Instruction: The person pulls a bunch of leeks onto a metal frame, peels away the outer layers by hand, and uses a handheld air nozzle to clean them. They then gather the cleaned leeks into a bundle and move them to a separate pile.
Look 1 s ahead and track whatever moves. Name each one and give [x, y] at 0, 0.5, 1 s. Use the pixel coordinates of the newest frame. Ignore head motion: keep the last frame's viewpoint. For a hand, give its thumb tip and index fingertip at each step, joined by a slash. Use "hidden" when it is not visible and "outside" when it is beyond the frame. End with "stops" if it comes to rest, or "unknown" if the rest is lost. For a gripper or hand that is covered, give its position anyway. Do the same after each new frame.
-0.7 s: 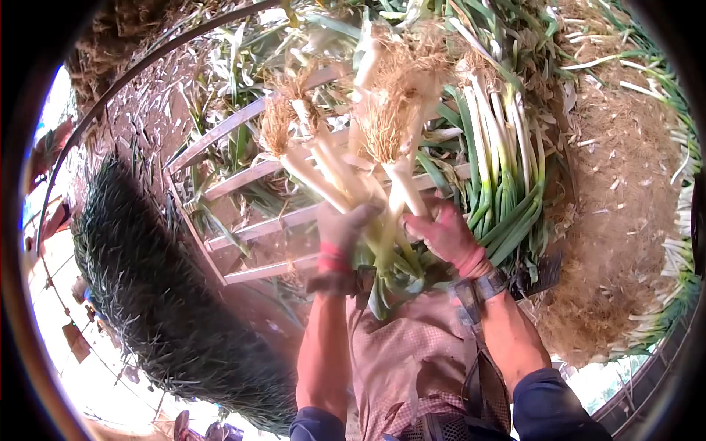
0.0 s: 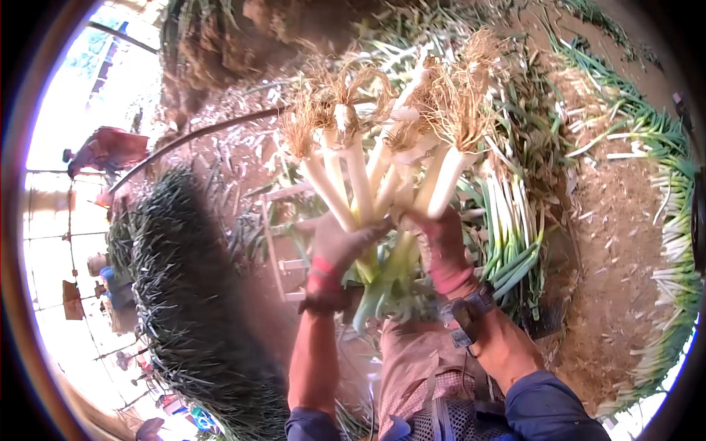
bunch of leeks with roots: [384, 196] [301, 360] [342, 382]
left hand: [383, 221]/[374, 206] [309, 423]/[306, 369] [344, 414]/[353, 373]
right hand: [401, 211]/[401, 201] [324, 380]/[317, 364] [345, 389]/[364, 388]

